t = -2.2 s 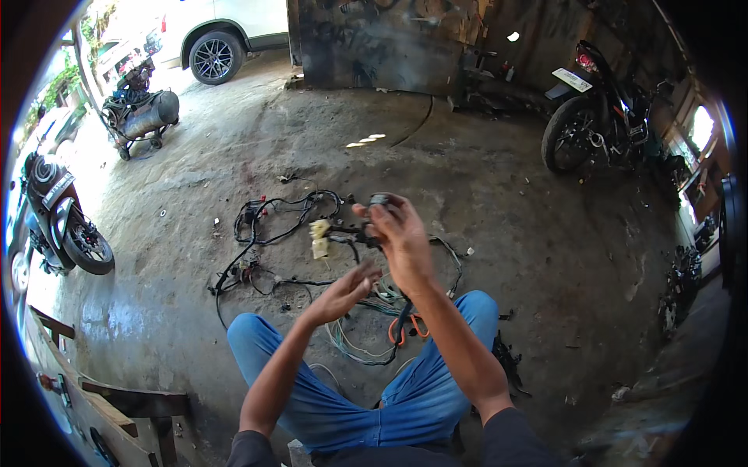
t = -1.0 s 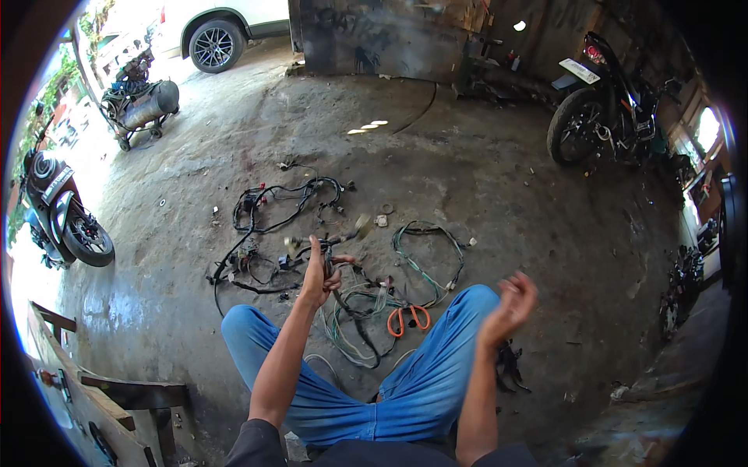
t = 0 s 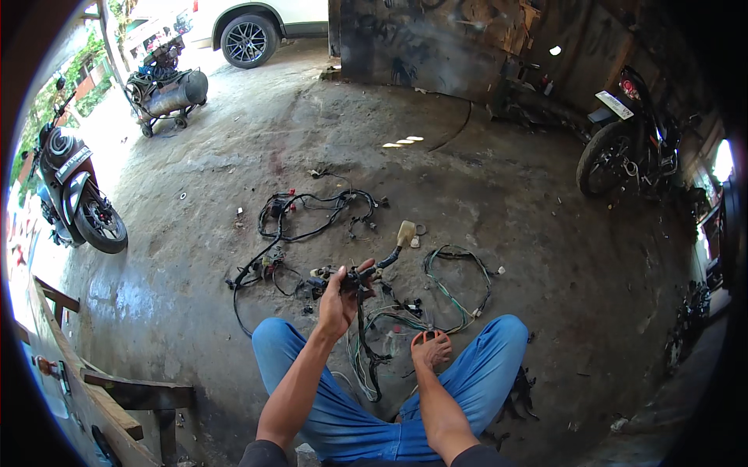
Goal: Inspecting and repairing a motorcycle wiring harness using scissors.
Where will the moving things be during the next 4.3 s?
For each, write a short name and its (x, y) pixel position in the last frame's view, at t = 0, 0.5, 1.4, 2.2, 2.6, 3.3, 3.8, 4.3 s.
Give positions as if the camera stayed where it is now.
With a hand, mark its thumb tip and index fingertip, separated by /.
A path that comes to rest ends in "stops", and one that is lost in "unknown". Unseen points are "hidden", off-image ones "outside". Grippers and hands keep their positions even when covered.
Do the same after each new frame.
wiring harness with cream connectors and loose green wires: (355, 280) (382, 294) (398, 302) (401, 308) (402, 314) (405, 319) (403, 315) (400, 309)
left hand: (341, 268)/(368, 265) (374, 289)/(388, 278) (399, 308)/(396, 302) (403, 314)/(403, 300) (403, 322)/(407, 304) (403, 325)/(407, 308) (404, 326)/(407, 296) (395, 307)/(395, 280)
right hand: (421, 340)/(444, 337) (431, 320)/(444, 308) (408, 288)/(409, 285) (416, 311)/(420, 300) (416, 318)/(425, 300) (417, 332)/(432, 307) (408, 322)/(423, 301) (436, 296)/(434, 298)

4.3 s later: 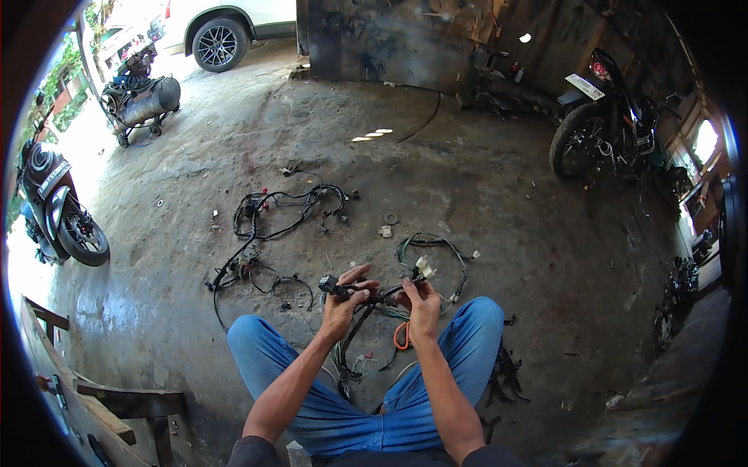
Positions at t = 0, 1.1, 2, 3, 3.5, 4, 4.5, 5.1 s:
left hand: (367, 295)/(365, 268) (375, 300)/(376, 286) (356, 295)/(358, 291) (365, 298)/(363, 290) (359, 292)/(359, 290) stops
right hand: (407, 282)/(405, 284) (387, 301)/(387, 292) (420, 283)/(415, 278) (375, 304)/(367, 299) (370, 305)/(369, 289) (379, 301)/(371, 292) stops

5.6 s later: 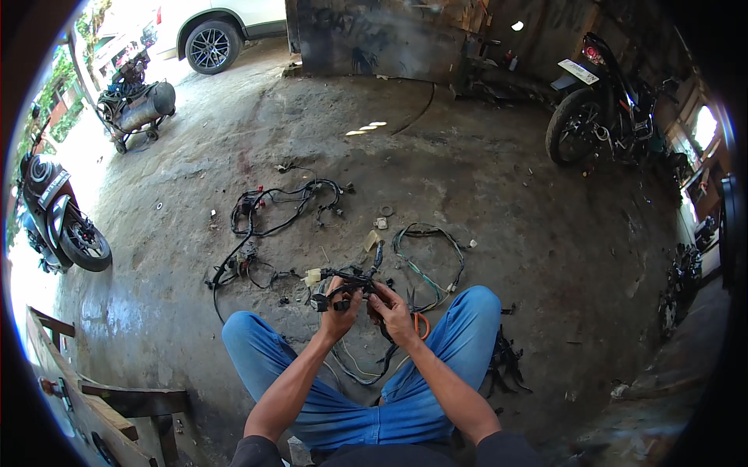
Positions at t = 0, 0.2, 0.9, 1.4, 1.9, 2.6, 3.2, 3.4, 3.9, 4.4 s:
wiring harness with cream connectors and loose green wires: (365, 285) (364, 285) (365, 285) (364, 287) (364, 287) (364, 287) (337, 279) (328, 284) (335, 295) (333, 295)
left hand: (357, 292)/(353, 288) (358, 292)/(354, 287) (358, 292)/(355, 289) (357, 294)/(355, 287) (357, 294)/(355, 287) (359, 294)/(357, 286) (319, 274)/(323, 272) (303, 275)/(310, 269) (298, 273)/(307, 267) (287, 271)/(306, 263)

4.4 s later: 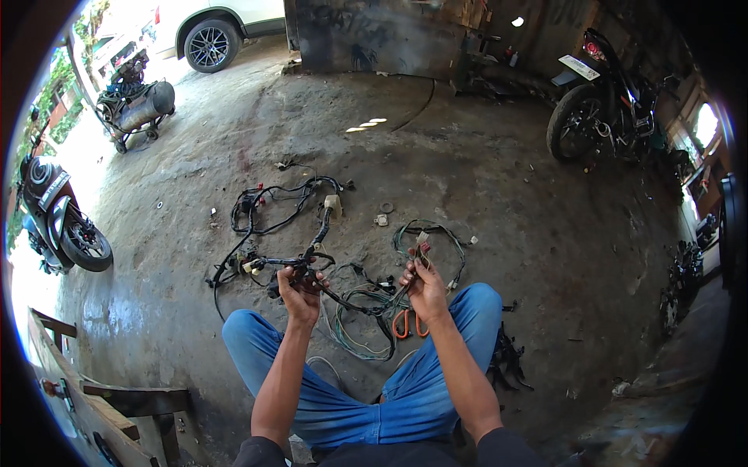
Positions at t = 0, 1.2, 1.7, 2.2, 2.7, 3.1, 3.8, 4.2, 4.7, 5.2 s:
wiring harness with cream connectors and loose green wires: (333, 292) (330, 295) (331, 296) (331, 296) (331, 295) (331, 296) (331, 296) (333, 295) (338, 284) (360, 284)
left hand: (286, 269)/(306, 260) (287, 269)/(309, 262) (288, 269)/(308, 264) (289, 270)/(307, 265) (289, 269)/(306, 264) (289, 269)/(308, 265) (290, 270)/(306, 266) (291, 269)/(310, 265) (319, 270)/(324, 266) (356, 288)/(355, 283)
right hand: (419, 260)/(412, 252) (411, 276)/(406, 265) (411, 277)/(406, 268) (411, 276)/(408, 269) (415, 276)/(408, 272) (414, 277)/(406, 274) (412, 278)/(406, 274) (414, 276)/(408, 275) (397, 287)/(408, 275) (367, 290)/(363, 291)

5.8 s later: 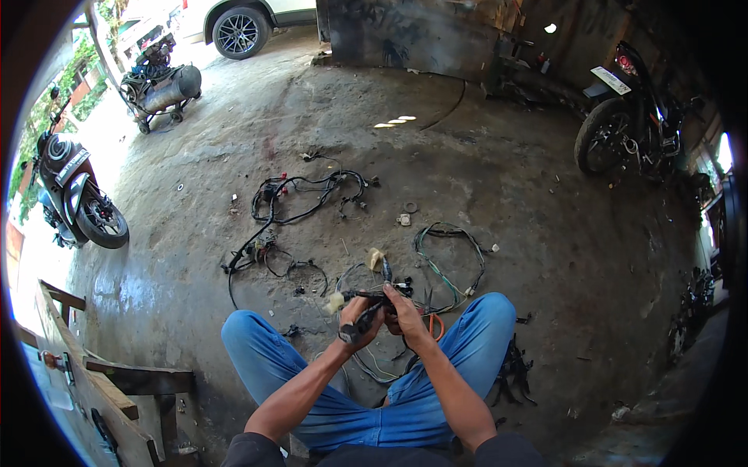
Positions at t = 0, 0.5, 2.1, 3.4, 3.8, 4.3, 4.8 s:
wiring harness with cream connectors and loose green wires: (380, 300) (386, 307) (397, 297) stops
long black wiring harness with red connector: hidden hidden (285, 221) (314, 210) (320, 217) (323, 221) (340, 228)
left hand: (383, 311)/(378, 300) (371, 320)/(382, 305) (265, 252)/(267, 253) (248, 152)/(250, 185) (254, 164)/(254, 194) (257, 164)/(268, 183) (286, 167)/(292, 211)
right hand: (391, 288)/(390, 309) (391, 296)/(389, 310) (403, 284)/(405, 302) (413, 289)/(417, 286) stops

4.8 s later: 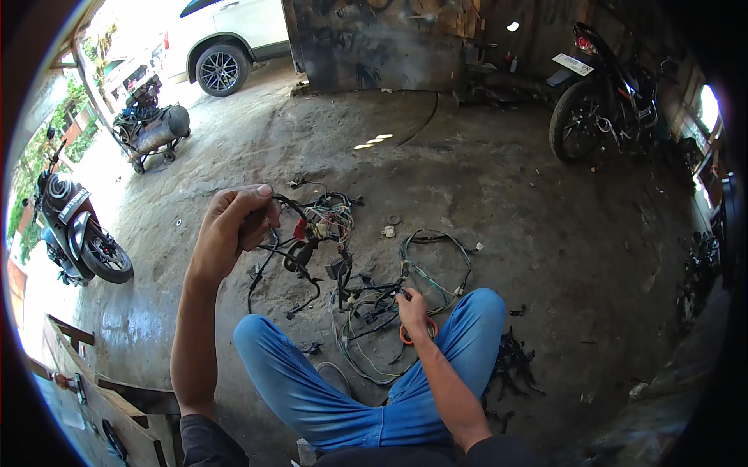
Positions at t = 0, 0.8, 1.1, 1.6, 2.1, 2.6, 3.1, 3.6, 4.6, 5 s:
wiring harness with cream connectors and loose green wires: (383, 301) (384, 299) (387, 295) (399, 290) (401, 296) (406, 298) (414, 295) (412, 294) (403, 290) (408, 288)
long black wiring harness with red connector: (310, 233) (318, 236) (316, 235) (307, 228) (271, 219) (271, 224) (289, 233) (291, 233) (331, 244) (312, 240)
left hand: (258, 185)/(267, 220) (272, 191)/(282, 226) (270, 190)/(281, 226) (240, 178)/(251, 213) (148, 169)/(163, 194) (165, 181)/(177, 204) (174, 181)/(190, 209) (179, 181)/(194, 208) (277, 199)/(303, 229) (260, 196)/(290, 218)
right hand: (398, 295)/(402, 289) (401, 291)/(404, 289) (418, 282)/(406, 288) (433, 282)/(416, 284) (430, 280)/(422, 294) (426, 279)/(414, 288) (422, 277)/(412, 289) (422, 276)/(410, 288) (428, 282)/(418, 293) (429, 280)/(422, 292)

